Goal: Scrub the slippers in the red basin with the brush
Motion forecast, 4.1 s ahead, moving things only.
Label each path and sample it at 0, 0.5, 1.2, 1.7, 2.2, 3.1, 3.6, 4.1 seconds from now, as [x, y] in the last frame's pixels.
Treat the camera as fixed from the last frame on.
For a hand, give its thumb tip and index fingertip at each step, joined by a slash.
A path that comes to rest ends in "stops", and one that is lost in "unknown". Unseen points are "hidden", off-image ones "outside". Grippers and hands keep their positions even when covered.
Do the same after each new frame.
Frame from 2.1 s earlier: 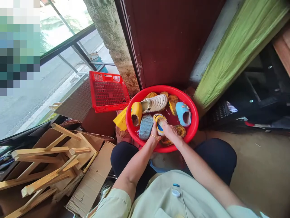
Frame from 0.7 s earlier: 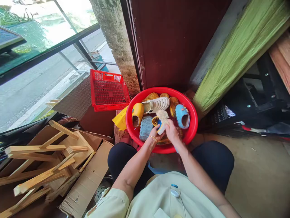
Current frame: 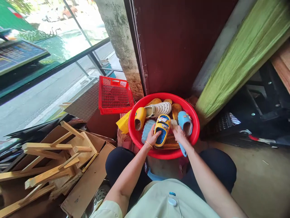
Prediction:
scrub brush with blue handle: [176, 129] [172, 124] [175, 128] [177, 132] [175, 130] [170, 126] [177, 127] [175, 129]
yellow slipper with navy insole: [162, 130] [162, 131] [163, 128] [165, 131] [165, 128] [165, 132] [159, 123] [156, 124]
left hand: [161, 132]/[158, 125] [160, 135]/[159, 129] [158, 137]/[158, 128] [167, 138]/[163, 132] [168, 135]/[164, 125] [163, 141]/[166, 127] [160, 132]/[157, 120] [153, 126]/[150, 119]
right hand: [173, 127]/[174, 128] [173, 129]/[173, 122] unknown

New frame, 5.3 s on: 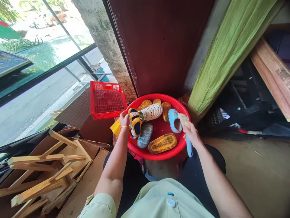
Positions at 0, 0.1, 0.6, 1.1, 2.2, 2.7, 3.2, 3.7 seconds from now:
scrub brush with blue handle: [185, 124] [184, 124] [182, 124] [180, 125] [163, 127] [172, 123] [160, 129] [168, 126]
yellow slipper with navy insole: [162, 144] [162, 144] [168, 142] hidden [161, 136] [165, 138] [159, 143] [158, 132]
left hand: [130, 115]/[127, 111] [134, 116]/[130, 112] [166, 150]/[166, 138] unknown
right hand: [184, 124]/[188, 121] [183, 126]/[185, 123] [183, 125]/[184, 122] [179, 129]/[181, 123] [166, 135]/[164, 128] [172, 127]/[173, 123] [162, 138]/[159, 131] [169, 126]/[168, 122]

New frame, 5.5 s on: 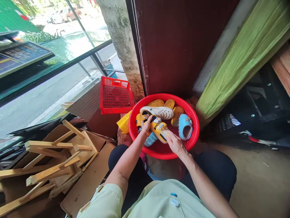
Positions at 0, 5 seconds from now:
yellow slipper with navy insole: [158, 128] [159, 121]
left hand: [152, 116]/[156, 119] [155, 124]/[158, 122]

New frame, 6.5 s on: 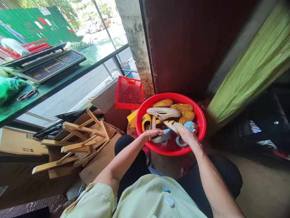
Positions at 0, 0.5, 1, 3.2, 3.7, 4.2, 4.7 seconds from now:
scrub brush with blue handle: [176, 129] [175, 131] [188, 123] hidden [171, 142] [171, 143] [170, 144]
light blue slipper: hidden [159, 123] [164, 126] [163, 128] stops
right hand: [180, 132]/[179, 127] [177, 136]/[175, 129] [187, 127]/[188, 120] unknown

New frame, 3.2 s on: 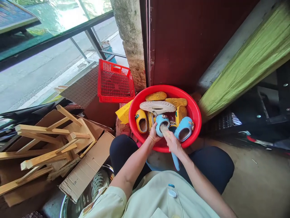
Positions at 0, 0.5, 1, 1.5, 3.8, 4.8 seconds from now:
scrub brush with blue handle: hidden [170, 137] [169, 138] [168, 139] [184, 130] [168, 138]
light blue slipper: [162, 124] [162, 126] [161, 124] [162, 125] [157, 113] [160, 121]
left hand: [158, 121]/[164, 124] [159, 123]/[166, 125] [158, 121]/[164, 124] [161, 122]/[164, 124] [155, 118]/[155, 112] [155, 119]/[161, 119]

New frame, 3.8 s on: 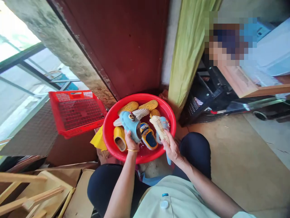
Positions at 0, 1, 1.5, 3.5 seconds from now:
scrub brush with blue handle: [160, 130] [150, 144] [159, 129] [155, 133]
light blue slipper: [131, 125] [138, 131] [138, 132] [141, 134]
left hand: [130, 131]/[129, 125] [131, 131]/[138, 128] [133, 131]/[134, 131] [139, 140]/[134, 134]
right hand: [164, 142]/[163, 131] [154, 151]/[150, 142] [161, 135]/[161, 126] [147, 150]/[142, 146]

